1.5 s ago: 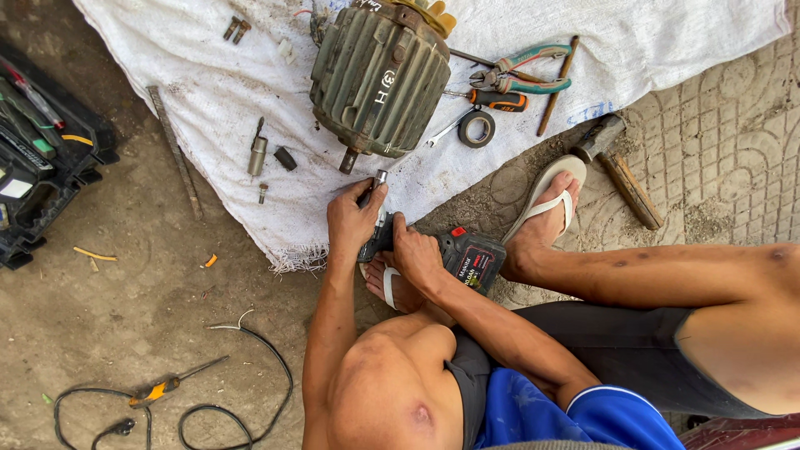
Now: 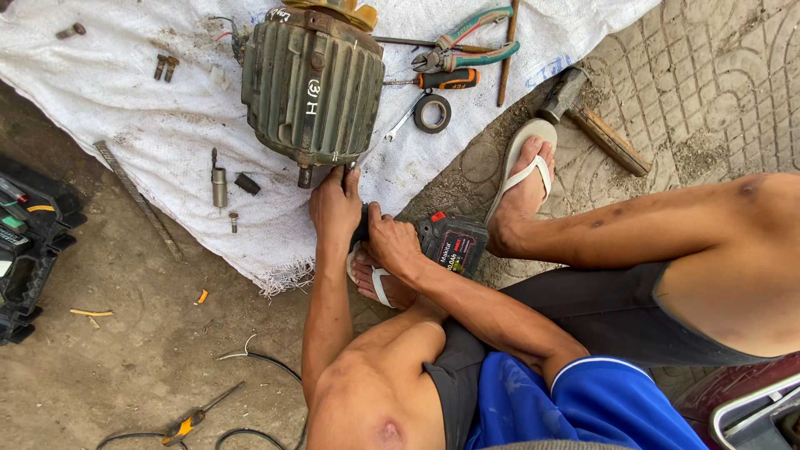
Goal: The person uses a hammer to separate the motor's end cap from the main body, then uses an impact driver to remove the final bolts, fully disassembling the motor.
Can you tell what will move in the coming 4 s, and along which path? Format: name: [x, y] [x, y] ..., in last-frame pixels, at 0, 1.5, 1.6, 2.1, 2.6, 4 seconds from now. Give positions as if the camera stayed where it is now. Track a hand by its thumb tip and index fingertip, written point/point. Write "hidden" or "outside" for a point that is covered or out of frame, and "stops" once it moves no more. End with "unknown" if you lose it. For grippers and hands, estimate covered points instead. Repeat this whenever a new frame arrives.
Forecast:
left hand: [354, 168]/[350, 171] [372, 165]/[347, 166] [371, 166]/[347, 165] [368, 160]/[348, 165] [356, 174]/[343, 181] [347, 191]/[344, 190]

